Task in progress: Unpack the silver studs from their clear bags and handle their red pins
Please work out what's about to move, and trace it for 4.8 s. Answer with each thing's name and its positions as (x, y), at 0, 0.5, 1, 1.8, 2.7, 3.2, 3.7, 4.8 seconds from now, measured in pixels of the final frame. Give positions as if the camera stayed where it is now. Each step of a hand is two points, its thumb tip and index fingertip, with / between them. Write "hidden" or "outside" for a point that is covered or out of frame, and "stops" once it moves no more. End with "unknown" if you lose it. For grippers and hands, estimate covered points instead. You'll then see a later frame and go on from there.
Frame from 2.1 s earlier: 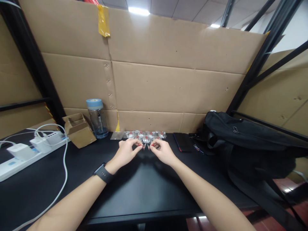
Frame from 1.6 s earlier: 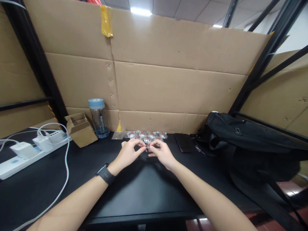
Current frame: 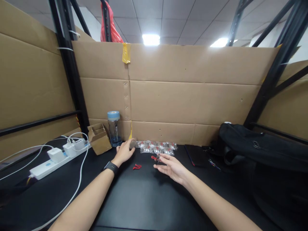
silver stud with red pin: (157, 159) (158, 160) (168, 150) (169, 167) (161, 169) (162, 165) (158, 161) (158, 161)
silver stud with red pin: (158, 159) (159, 160) (169, 150) (170, 167) (161, 169) (162, 165) (159, 161) (159, 161)
small clear plastic bag: (133, 144) (130, 144) (155, 160) (158, 162) (156, 162) (158, 165) (157, 166) (158, 161)
left hand: (133, 148)/(135, 141) (131, 143)/(131, 139) (155, 168)/(163, 159) (156, 180)/(164, 176) (153, 187)/(163, 180) (151, 186)/(162, 179) (147, 188)/(160, 180) unknown
right hand: (161, 158)/(159, 154) (160, 161)/(159, 155) (168, 156)/(170, 148) (171, 175)/(169, 168) (166, 174)/(164, 172) (163, 168)/(163, 165) (159, 163)/(160, 159) (164, 164)/(161, 154)

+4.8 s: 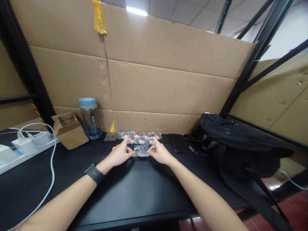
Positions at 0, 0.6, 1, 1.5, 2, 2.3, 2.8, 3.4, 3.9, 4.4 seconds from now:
silver stud with red pin: (141, 151) (139, 153) (140, 148) (130, 143) stops
silver stud with red pin: (142, 151) (139, 153) (141, 148) (130, 142) stops
small clear plastic bag: (141, 151) (138, 153) (140, 149) (130, 143) stops
round silver stud: hidden hidden hidden (153, 152) (152, 154) (152, 151) (145, 147) (141, 147) (142, 148) (145, 158)
small red pin: hidden hidden hidden (120, 157) (122, 158) (130, 152) (138, 147) (139, 147) (141, 148) (146, 156)
right hand: (148, 153)/(146, 144) (144, 153)/(142, 154) (147, 149)/(145, 144) (154, 156)/(151, 148) (155, 158)/(150, 150) (155, 158)/(148, 148) (146, 153)/(145, 143) (142, 155)/(144, 144) (143, 149)/(143, 150) (148, 156)/(149, 156)

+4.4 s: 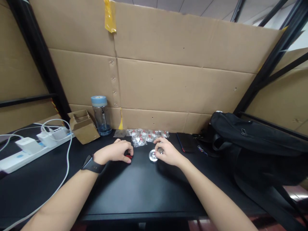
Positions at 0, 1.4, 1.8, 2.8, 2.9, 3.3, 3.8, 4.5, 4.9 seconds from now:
round silver stud: (161, 151) (163, 156) (161, 149) (149, 144) (150, 144) (150, 144) (151, 144) (158, 151) (166, 156)
small red pin: (130, 157) (142, 152) (143, 146) (147, 145) (147, 146) (146, 146) (148, 145) (161, 150) (168, 153)
left hand: (131, 160)/(132, 156) (145, 152)/(145, 154) (145, 148)/(146, 148) (146, 145)/(150, 145) (146, 146)/(150, 144) (145, 146)/(149, 144) (145, 146)/(147, 143) (148, 147)/(149, 148) (152, 158)/(155, 159)
right hand: (156, 154)/(157, 154) (166, 160)/(160, 154) (163, 155)/(158, 148) (151, 154)/(153, 140) (151, 154)/(153, 140) (150, 154)/(152, 141) (150, 151)/(152, 144) (160, 150)/(160, 151) (168, 153)/(170, 153)

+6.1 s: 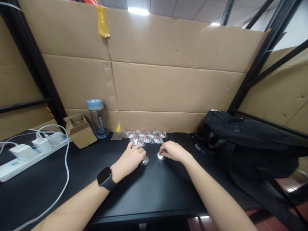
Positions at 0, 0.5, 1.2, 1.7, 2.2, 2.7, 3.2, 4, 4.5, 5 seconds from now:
round silver stud: (144, 160) (146, 155) (147, 150) (146, 144) (147, 146) (147, 148) (151, 145) (163, 139) (161, 149) (162, 155)
round silver stud: (161, 155) (169, 153) (152, 143) (149, 144) (149, 146) (148, 148) (152, 145) (164, 139) (162, 149) (162, 155)
small red pin: (162, 152) (161, 147) (158, 140) (153, 143) (151, 145) (152, 147) (155, 145) (166, 138) (164, 148) (163, 154)
small clear plastic bag: (117, 136) (117, 136) (117, 136) (117, 136) (117, 136) (117, 136) (120, 135) (154, 158) (153, 153) (153, 153)
left hand: (144, 155)/(143, 159) (141, 151)/(144, 153) (144, 148)/(145, 150) (146, 144)/(147, 147) (147, 145)/(148, 148) (146, 147)/(145, 148) (127, 141)/(127, 135) (150, 161)/(157, 162) (151, 167)/(156, 160) (149, 168)/(156, 162)
right hand: (165, 154)/(161, 155) (170, 152)/(169, 153) (157, 142)/(156, 144) (154, 142)/(154, 144) (151, 146)/(151, 146) (149, 151)/(147, 143) (151, 151)/(150, 141) (161, 144)/(159, 136) (163, 156)/(159, 149) (163, 164)/(163, 156)

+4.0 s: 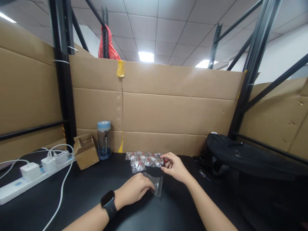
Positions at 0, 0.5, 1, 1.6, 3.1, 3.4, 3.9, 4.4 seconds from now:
round silver stud: (164, 162) (162, 174) (163, 181) (159, 181) (152, 174) stops
round silver stud: (165, 162) (163, 174) (163, 180) (160, 180) (153, 174) stops
small red pin: (167, 161) (165, 172) (164, 180) (160, 178) (154, 174) (153, 175) (153, 174) hidden
small clear plastic bag: (154, 184) (153, 178) (154, 178) (152, 177) (153, 180) (152, 180) (152, 170) (153, 171)
left hand: (150, 187)/(157, 189) (151, 195)/(157, 187) (149, 197)/(157, 190) (148, 196)/(157, 191) (141, 186)/(153, 179) (145, 177)/(146, 175) (145, 171)/(143, 174) (148, 178)/(147, 166)
right hand: (162, 168)/(160, 158) (164, 182)/(160, 174) (164, 192)/(164, 183) (160, 191)/(161, 183) (157, 177)/(155, 174) (157, 180)/(156, 179) (158, 172)/(160, 170) (158, 175)/(159, 168)

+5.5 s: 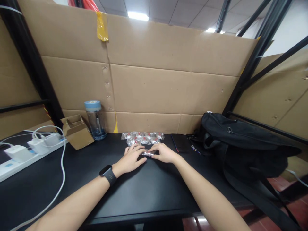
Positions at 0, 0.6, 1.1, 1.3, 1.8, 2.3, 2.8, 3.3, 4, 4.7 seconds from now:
round silver stud: (148, 154) (147, 152) (148, 149) (147, 145) (145, 145) (145, 145) (145, 145) (145, 145) (145, 145) (140, 144)
round silver stud: (149, 154) (147, 152) (148, 149) (147, 145) (146, 145) (146, 145) (146, 145) (146, 145) (146, 145) (140, 144)
small red pin: (150, 154) (148, 151) (149, 149) (148, 145) (148, 144) (148, 144) (148, 144) (148, 144) hidden hidden
small clear plastic bag: (148, 154) (146, 152) (147, 149) (147, 146) (145, 146) (145, 146) (145, 146) (145, 146) (145, 146) (140, 145)
left hand: (145, 158)/(147, 152) (143, 150)/(143, 150) (141, 150)/(143, 144) (140, 151)/(143, 149) (130, 162)/(134, 157) (119, 187)/(122, 170) (121, 187)/(122, 170) unknown
right hand: (152, 157)/(147, 152) (151, 153)/(148, 148) (150, 150)/(149, 145) (151, 146)/(149, 141) (157, 159)/(154, 154) (167, 180)/(166, 167) (168, 181)/(166, 169) (167, 181)/(166, 169) (146, 160)/(142, 153) (146, 145)/(143, 143)

